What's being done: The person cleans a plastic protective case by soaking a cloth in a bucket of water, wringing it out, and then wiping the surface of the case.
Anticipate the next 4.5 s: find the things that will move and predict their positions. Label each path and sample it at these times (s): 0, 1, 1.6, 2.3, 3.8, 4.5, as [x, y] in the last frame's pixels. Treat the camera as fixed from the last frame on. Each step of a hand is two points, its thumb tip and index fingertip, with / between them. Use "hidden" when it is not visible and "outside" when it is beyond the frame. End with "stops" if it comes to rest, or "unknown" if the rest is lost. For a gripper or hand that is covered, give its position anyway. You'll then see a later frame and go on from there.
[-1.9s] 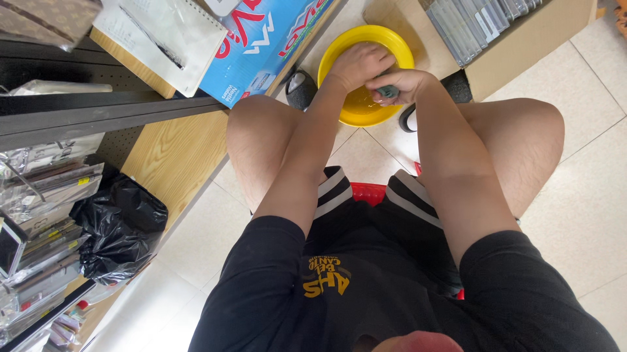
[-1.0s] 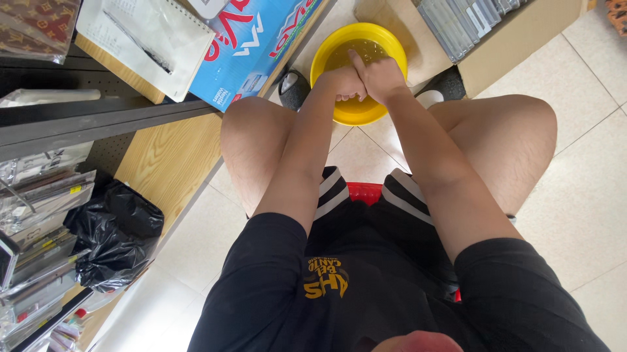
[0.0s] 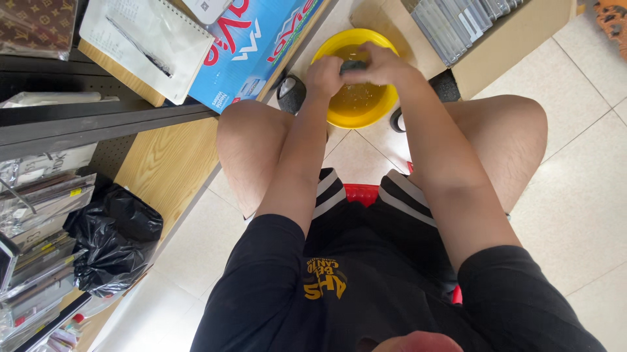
green cleaning cloth: [353, 66] [366, 71] [357, 80] [350, 80] [364, 59] [358, 70]
left hand: [348, 76]/[340, 73] [361, 65]/[369, 50] [358, 94]/[356, 77] [358, 99]/[349, 97] [349, 61]/[350, 56] [365, 96]/[362, 98]
right hand: [342, 80]/[358, 50] [349, 90]/[351, 91] [352, 87]/[357, 67] [354, 77]/[355, 66] [359, 82]/[364, 45] [360, 79]/[364, 54]

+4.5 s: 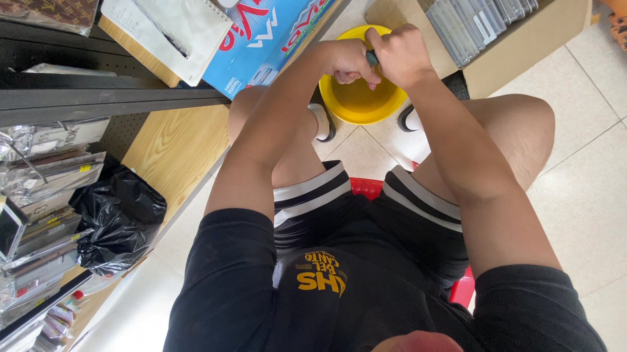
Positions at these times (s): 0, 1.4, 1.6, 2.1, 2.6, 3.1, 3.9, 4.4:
green cleaning cloth: [372, 59] hidden [400, 63] [388, 20] [375, 47] [377, 53] [377, 58] [386, 42]
right hand: [373, 70]/[379, 44] outside/[350, 70] [433, 25]/[341, 92] [377, 50]/[386, 43] [387, 51]/[387, 35] [381, 62]/[392, 44] [395, 58]/[393, 49] [392, 51]/[392, 33]

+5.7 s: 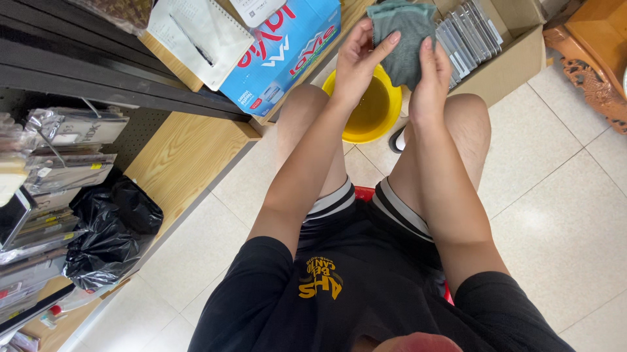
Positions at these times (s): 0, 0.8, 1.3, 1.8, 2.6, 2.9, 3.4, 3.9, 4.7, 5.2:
green cleaning cloth: [403, 41] [402, 58] [394, 67] [397, 59] [402, 60] [403, 60] [407, 54] [404, 55] [426, 35] [426, 37]
clear plastic protective sleeve: [199, 27] [199, 27] [199, 27] [199, 27] [193, 25] [194, 8] [319, 63] [380, 67] [403, 78] [395, 71]
left hand: [396, 39]/[389, 28] [395, 49]/[387, 41] [388, 44]/[390, 43] [359, 30]/[358, 26] [223, 12]/[212, 22] outside [339, 64]/[339, 65] [379, 50]/[389, 19] [393, 66]/[405, 38] [394, 68]/[400, 39]
right hand: [426, 41]/[411, 36] [432, 41]/[430, 66] [426, 52]/[393, 43] [418, 41]/[404, 41] [424, 41]/[411, 40] [425, 42]/[415, 42] [416, 60]/[413, 46] [395, 77]/[390, 56] [416, 51]/[415, 41] [399, 60]/[397, 42]

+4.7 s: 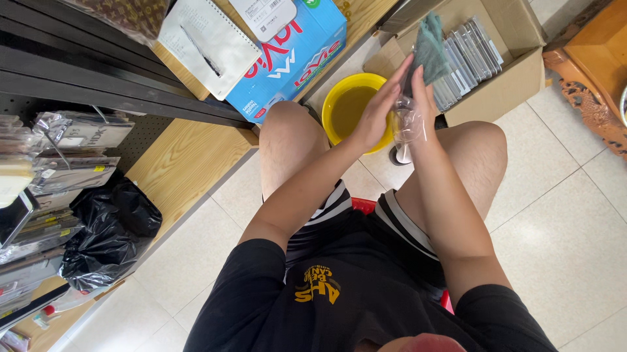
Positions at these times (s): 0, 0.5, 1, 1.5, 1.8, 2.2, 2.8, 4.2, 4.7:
green cleaning cloth: [429, 54] [429, 57] [387, 79] [406, 55] [371, 73] [358, 96] [342, 104] [328, 131] [405, 61]
clear plastic protective sleeve: [407, 96] [397, 89] [357, 92] [371, 98] [368, 94] [349, 86] [371, 73] [326, 62] [374, 94]
left hand: [397, 84]/[409, 57] [398, 85]/[405, 57] [369, 78]/[371, 43] [381, 70]/[416, 63] [351, 64]/[385, 44] [317, 58]/[368, 38] [349, 47]/[371, 30] [297, 41]/[315, 24] [358, 62]/[379, 44]
right hand: [419, 69]/[419, 59] [403, 78]/[401, 60] [400, 84]/[385, 71] [396, 78]/[415, 39] [366, 98]/[366, 59] [366, 113]/[348, 103] [338, 131]/[324, 99] [345, 147]/[322, 125] [398, 86]/[396, 56]

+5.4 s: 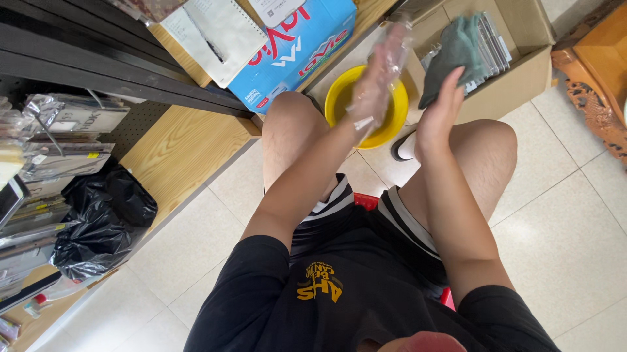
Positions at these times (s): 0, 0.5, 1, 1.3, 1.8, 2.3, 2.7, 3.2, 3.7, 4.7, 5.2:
green cleaning cloth: [455, 59] [359, 96] [419, 85] [411, 86] [440, 79] [436, 73] [411, 88] [416, 82] [430, 52] [354, 108] [453, 43]
clear plastic protective sleeve: [380, 76] [391, 76] [351, 60] [370, 66] [400, 72] [423, 54] [405, 53] [384, 57] [410, 68] [344, 50] [398, 76]
left hand: [365, 104]/[377, 61] [337, 41]/[360, 8] [320, 30]/outside [366, 52]/[389, 3] [373, 68]/[382, 54] [419, 84]/[419, 27] [402, 79]/[395, 21] [358, 45]/[392, 16] [406, 74]/[429, 51] [317, 29]/outside [393, 61]/[413, 49]
right hand: [456, 73]/[447, 60] [358, 122]/[337, 97] [439, 88]/[425, 73] [413, 77]/[412, 65] [431, 73]/[441, 66] [421, 76]/[427, 72] [397, 94]/[397, 78] [425, 90]/[420, 80] [430, 76]/[436, 43] [367, 122]/[359, 104] [450, 70]/[450, 41]

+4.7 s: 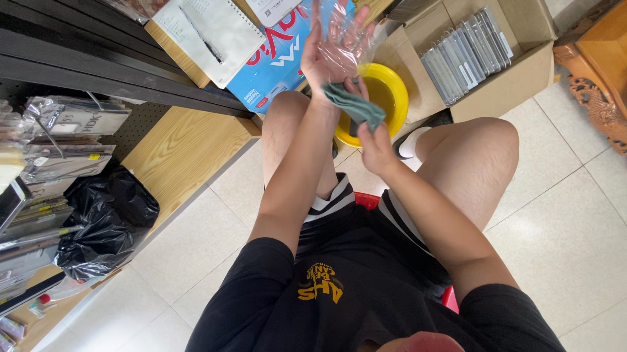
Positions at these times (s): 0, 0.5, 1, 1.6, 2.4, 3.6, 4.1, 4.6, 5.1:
green cleaning cloth: [354, 106] [453, 38] [392, 59] [462, 49] [403, 55] [376, 79] [446, 60] [415, 56] [453, 42]
clear plastic protective sleeve: [343, 47] [398, 72] [376, 55] [385, 55] [375, 61] [390, 61] [402, 62] [402, 68] [419, 76]
left hand: [316, 26]/outside [392, 58]/[413, 45] [367, 48]/[387, 28] [372, 49]/[387, 21] [364, 45]/[383, 15] [368, 51]/[390, 34] [386, 47]/[403, 23] [411, 70]/[432, 48] [433, 88]/[433, 46]
right hand: [366, 120]/[359, 102] [450, 65]/[450, 37] [385, 82]/[380, 46] [473, 61]/[462, 53] [401, 80]/[399, 41] [386, 96]/[375, 65] [448, 80]/[450, 59] [418, 83]/[427, 32] [456, 59]/[469, 22]

